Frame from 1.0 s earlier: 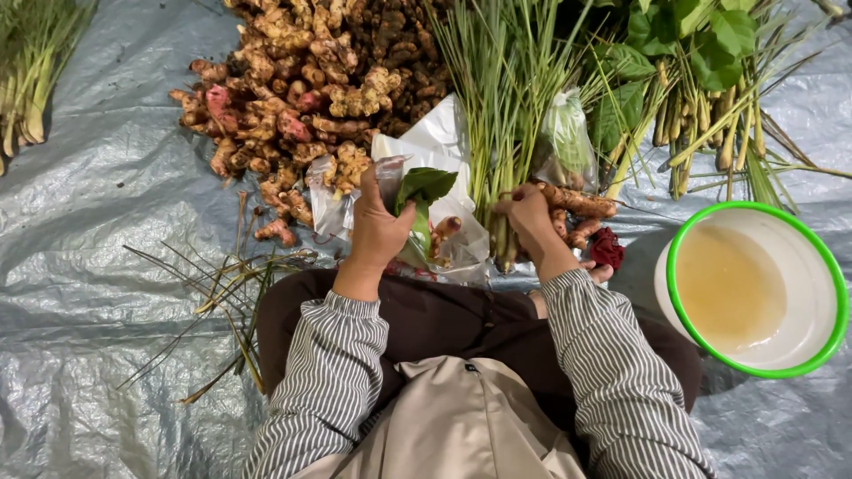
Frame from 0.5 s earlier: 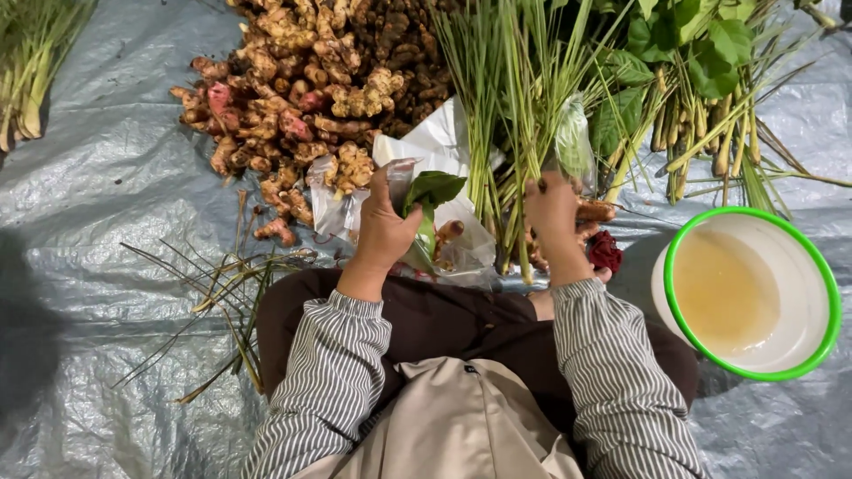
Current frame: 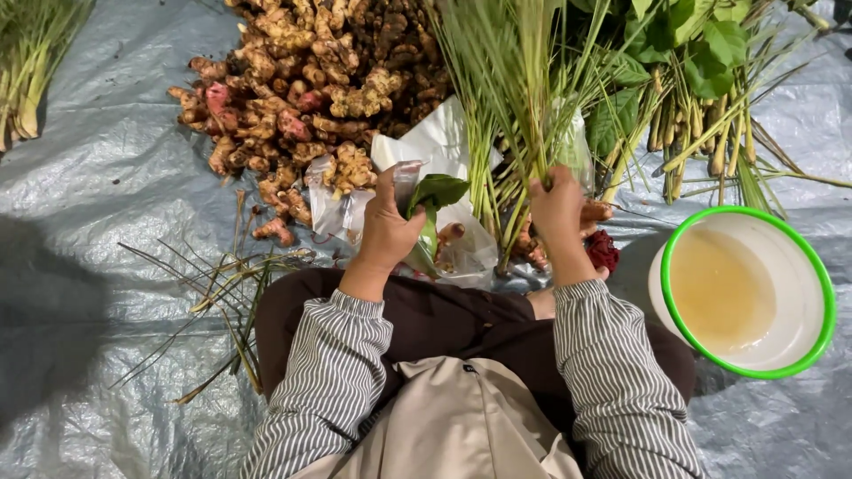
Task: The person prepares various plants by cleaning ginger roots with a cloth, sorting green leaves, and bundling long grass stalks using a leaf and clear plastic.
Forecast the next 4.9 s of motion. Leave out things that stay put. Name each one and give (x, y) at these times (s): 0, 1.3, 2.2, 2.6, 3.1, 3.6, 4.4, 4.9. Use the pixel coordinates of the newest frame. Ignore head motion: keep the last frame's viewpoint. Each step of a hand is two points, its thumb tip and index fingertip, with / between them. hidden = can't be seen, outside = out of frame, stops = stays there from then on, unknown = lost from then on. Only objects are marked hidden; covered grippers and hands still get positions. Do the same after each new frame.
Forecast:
bunch of lemongrass stalks: (538, 104) (670, 99) (507, 104) (503, 108) (420, 96) (408, 98) (450, 110) (533, 109)
clear plastic bag with green leaves and ginger: (437, 229) (446, 231) (447, 232) (445, 236) (445, 226) (452, 224) (461, 228) (464, 228)
left hand: (430, 209)/(411, 167) (436, 214)/(419, 167) (444, 212)/(425, 167) (464, 215)/(426, 170) (433, 191)/(393, 167) (458, 197)/(415, 172) (466, 205)/(430, 165) (459, 230)/(450, 166)
right hand: (527, 186)/(539, 183) (615, 157)/(622, 146) (443, 217)/(471, 201) (456, 231)/(464, 226) (464, 248)/(506, 251) (512, 191)/(515, 193) (453, 224)/(468, 204) (463, 213)/(483, 209)

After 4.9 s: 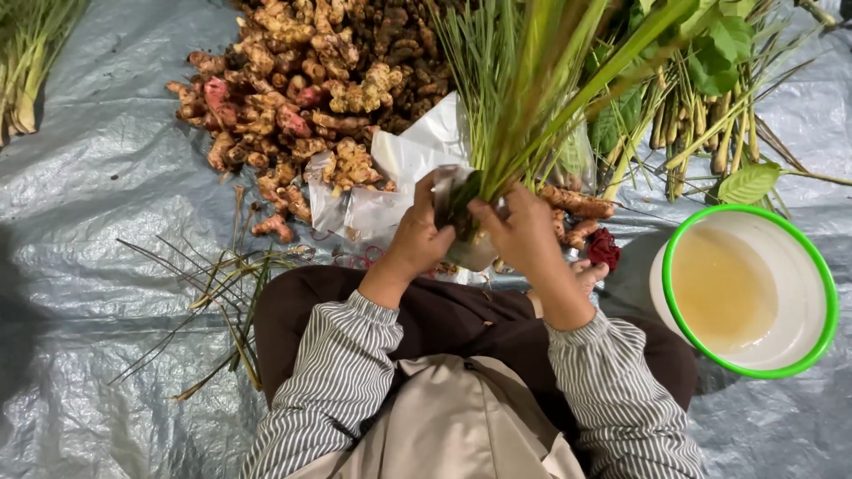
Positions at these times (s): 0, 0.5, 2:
bunch of lemongrass stalks: (535, 106) (611, 118) (560, 118)
left hand: (459, 228)/(451, 164) (460, 217)/(439, 156) (464, 207)/(439, 161)
right hand: (463, 212)/(484, 207) (523, 177)/(528, 177) (487, 201)/(500, 173)

